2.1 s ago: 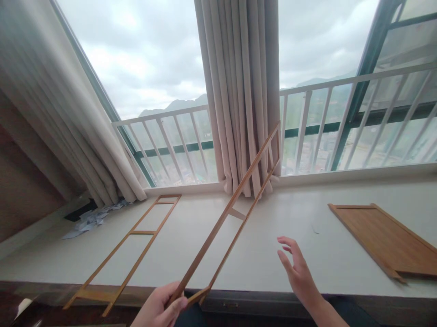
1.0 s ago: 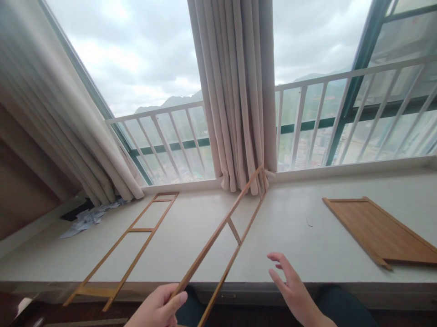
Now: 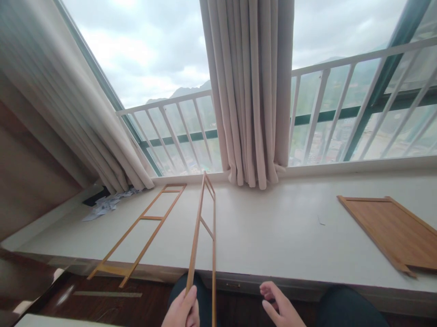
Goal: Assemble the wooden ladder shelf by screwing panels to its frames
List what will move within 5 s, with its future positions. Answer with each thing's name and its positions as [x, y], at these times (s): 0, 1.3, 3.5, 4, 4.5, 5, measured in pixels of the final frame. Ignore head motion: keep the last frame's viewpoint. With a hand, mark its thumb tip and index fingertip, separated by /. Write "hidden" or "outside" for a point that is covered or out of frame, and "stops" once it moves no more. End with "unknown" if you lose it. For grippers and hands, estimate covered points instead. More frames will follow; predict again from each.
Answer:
wooden ladder side frame: [207, 228] [234, 211] hidden hidden [221, 257] [219, 242]
wooden shelf panel: [389, 233] [389, 233] hidden hidden [202, 195] [169, 210]
left hand: [194, 286]/[190, 313] [247, 219]/[240, 230] unknown
right hand: [263, 302]/[259, 292] [364, 286]/[368, 279] unknown

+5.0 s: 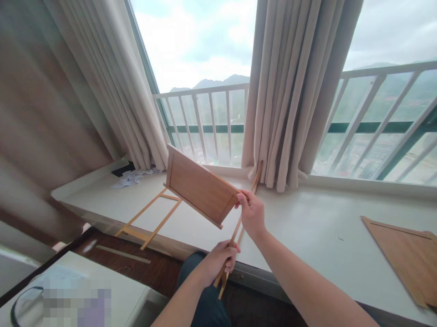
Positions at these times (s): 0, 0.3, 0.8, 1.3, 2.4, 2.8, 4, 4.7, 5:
wooden ladder side frame: [239, 227] [248, 200] [250, 207] [235, 204] [238, 196] [239, 196] [238, 192] [244, 191] [243, 191]
wooden shelf panel: [201, 188] [200, 211] [203, 219] [198, 229] [210, 219] [211, 221] [220, 244] [218, 238] [210, 227]
left hand: [238, 254]/[238, 252] [236, 250]/[238, 254] [238, 267]/[239, 268] [247, 256]/[243, 263] [253, 232]/[253, 238] [230, 213]/[230, 200] [249, 233]/[243, 232] [243, 223]/[239, 223] [233, 207]/[230, 208]
right hand: [240, 193]/[236, 194] [229, 209]/[226, 209] [228, 224]/[224, 223] [225, 223]/[221, 223] [237, 205]/[234, 208] [237, 206]/[235, 208] [248, 203]/[242, 202] [254, 204]/[245, 201] [253, 204]/[250, 187]

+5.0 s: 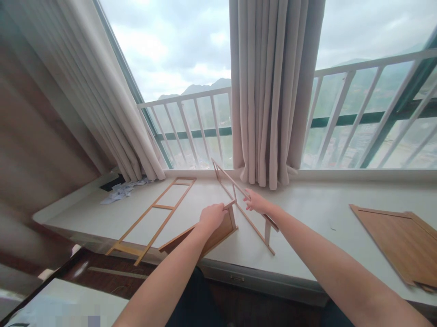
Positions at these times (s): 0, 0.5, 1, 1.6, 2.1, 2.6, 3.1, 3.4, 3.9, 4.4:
wooden shelf panel: [203, 234] [204, 228] [204, 230] [208, 249] [226, 255] [234, 258] [230, 263] [228, 266] [226, 266] [241, 261]
left hand: [226, 211]/[223, 212] [225, 205]/[222, 206] [227, 207]/[224, 208] [239, 238]/[236, 238] [247, 235]/[243, 236] [252, 233]/[250, 227] [250, 231]/[260, 218] [250, 232]/[262, 219] [249, 232]/[261, 219] [257, 235]/[269, 221]
right hand: [245, 205]/[241, 189] [245, 218]/[240, 205] [249, 218]/[246, 209] [236, 201]/[236, 200] [237, 196]/[237, 198] [237, 195]/[237, 197] [245, 189]/[240, 196] [250, 188]/[241, 196] [251, 195]/[243, 204] unknown

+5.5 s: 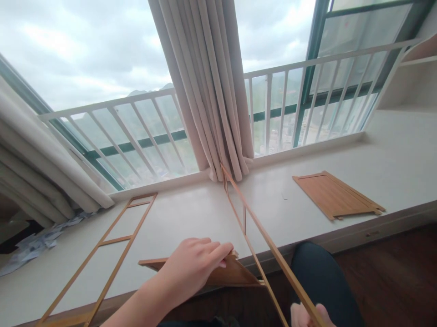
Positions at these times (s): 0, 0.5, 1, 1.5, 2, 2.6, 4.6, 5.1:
wooden ladder side frame: hidden [265, 212] [257, 198] [251, 188] [253, 187] [250, 187] [239, 222] [236, 224]
wooden shelf panel: [208, 272] [209, 230] [202, 215] [198, 212] [199, 211] [198, 211] [212, 222] [208, 225]
left hand: [225, 262]/[228, 257] [220, 234]/[225, 238] [216, 222]/[220, 224] [218, 219]/[221, 222] [217, 222]/[222, 215] [215, 221]/[221, 215] outside outside

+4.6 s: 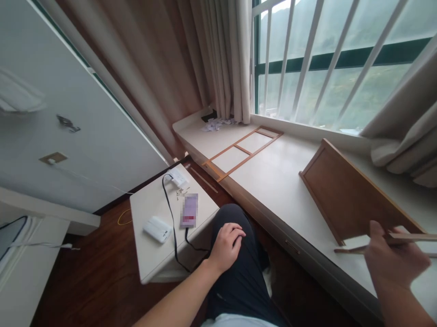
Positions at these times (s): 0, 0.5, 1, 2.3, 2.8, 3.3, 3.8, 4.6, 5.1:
wooden ladder side frame: [420, 245] [415, 244] outside outside outside outside outside outside outside
wooden shelf panel: [352, 200] [345, 198] [338, 194] [327, 175] [333, 173] [333, 175] [332, 176] [341, 179] [337, 176]
left hand: [240, 237]/[246, 238] [186, 191]/[184, 190] [190, 191]/[186, 189] [396, 190]/[397, 192] [390, 195]/[389, 197] [401, 204]/[397, 208] [401, 208]/[391, 211] [407, 216]/[396, 222] [401, 215]/[386, 218]
right hand: [368, 219]/[379, 235] [365, 216]/[376, 233] [365, 217]/[377, 231] [356, 215]/[349, 207] [352, 213]/[347, 215] [349, 212]/[349, 219] [347, 212]/[347, 215] [379, 227]/[400, 217] [422, 230]/[413, 219]

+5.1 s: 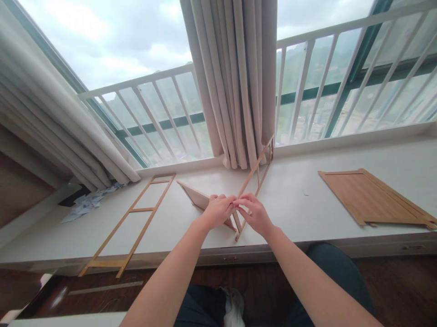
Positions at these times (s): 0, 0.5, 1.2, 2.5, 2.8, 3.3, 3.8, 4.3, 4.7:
left hand: [234, 203]/[235, 207] [234, 202]/[235, 206] [235, 203]/[237, 207] [223, 214]/[236, 204] [225, 212]/[232, 205] [229, 211]/[232, 213] [230, 212]/[237, 202] [239, 219]/[241, 206] [239, 215]/[242, 204]
right hand: [238, 207]/[233, 205] [239, 206]/[235, 204] [240, 207]/[239, 208] [235, 212]/[234, 211] [235, 213]/[234, 213] [237, 213]/[237, 213] stops

